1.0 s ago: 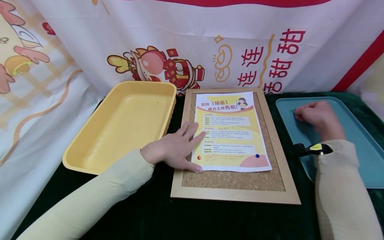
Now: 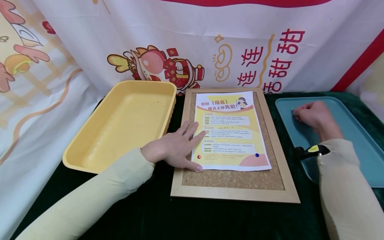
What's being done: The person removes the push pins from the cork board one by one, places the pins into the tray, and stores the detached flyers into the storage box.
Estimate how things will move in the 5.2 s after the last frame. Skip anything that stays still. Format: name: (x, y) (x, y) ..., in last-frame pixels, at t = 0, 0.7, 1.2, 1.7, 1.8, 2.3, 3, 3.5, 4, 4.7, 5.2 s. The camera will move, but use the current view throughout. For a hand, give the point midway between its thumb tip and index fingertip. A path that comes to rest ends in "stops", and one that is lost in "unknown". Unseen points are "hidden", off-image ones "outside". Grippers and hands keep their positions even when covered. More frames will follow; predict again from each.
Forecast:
right hand: (292, 113) (291, 107) (271, 103) (243, 111) (237, 114) (216, 131) (201, 152) (198, 157) (197, 159) (197, 162) (208, 149)

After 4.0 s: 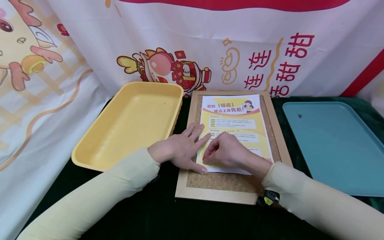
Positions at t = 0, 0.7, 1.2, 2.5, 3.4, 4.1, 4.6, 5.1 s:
red push pin: (203, 159) hidden hidden (245, 130) (272, 120) (286, 116) (295, 115) hidden
right hand: (202, 161) (203, 164) (213, 152) (241, 129) (268, 117) (281, 110) (290, 108) (299, 107)

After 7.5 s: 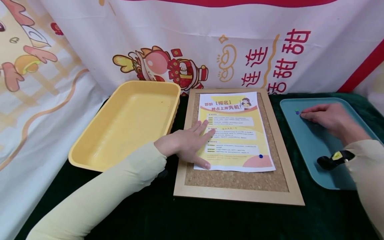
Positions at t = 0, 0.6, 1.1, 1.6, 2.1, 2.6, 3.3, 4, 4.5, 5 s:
right hand: (299, 112) (300, 110) (298, 108) (281, 112) (265, 126) (255, 141) (255, 153) (255, 156) stops

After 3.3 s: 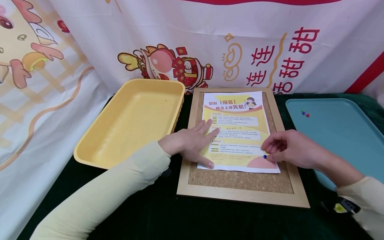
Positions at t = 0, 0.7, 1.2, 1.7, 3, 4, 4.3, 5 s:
blue push pin: (265, 157) (265, 157) (265, 157) (265, 158) hidden (266, 152) (266, 150) (272, 136)
right hand: (259, 153) (260, 156) (260, 157) (259, 158) (261, 158) (259, 152) (259, 150) (266, 136)

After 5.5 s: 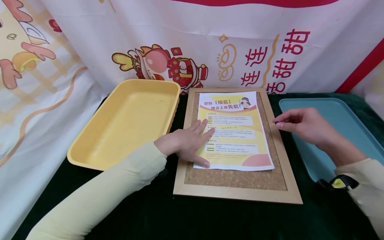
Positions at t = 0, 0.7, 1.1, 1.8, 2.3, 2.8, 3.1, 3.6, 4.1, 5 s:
blue push pin: (276, 123) (293, 111) (298, 109) (299, 117) (299, 118) (299, 118) (299, 118) hidden hidden hidden
right hand: (271, 122) (288, 108) (296, 107) (299, 114) (300, 115) (298, 115) (299, 113) (286, 102) (262, 101) (255, 105)

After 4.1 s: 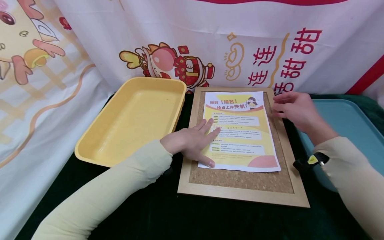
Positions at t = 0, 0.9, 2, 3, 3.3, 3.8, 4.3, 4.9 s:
yellow and white printed flyer: (237, 130) (237, 130) (235, 123) (225, 110) (208, 105) (184, 106) (169, 108) (152, 110)
right hand: (269, 101) (261, 105) (263, 105) (254, 92) (242, 87) (220, 88) (205, 94) (189, 97)

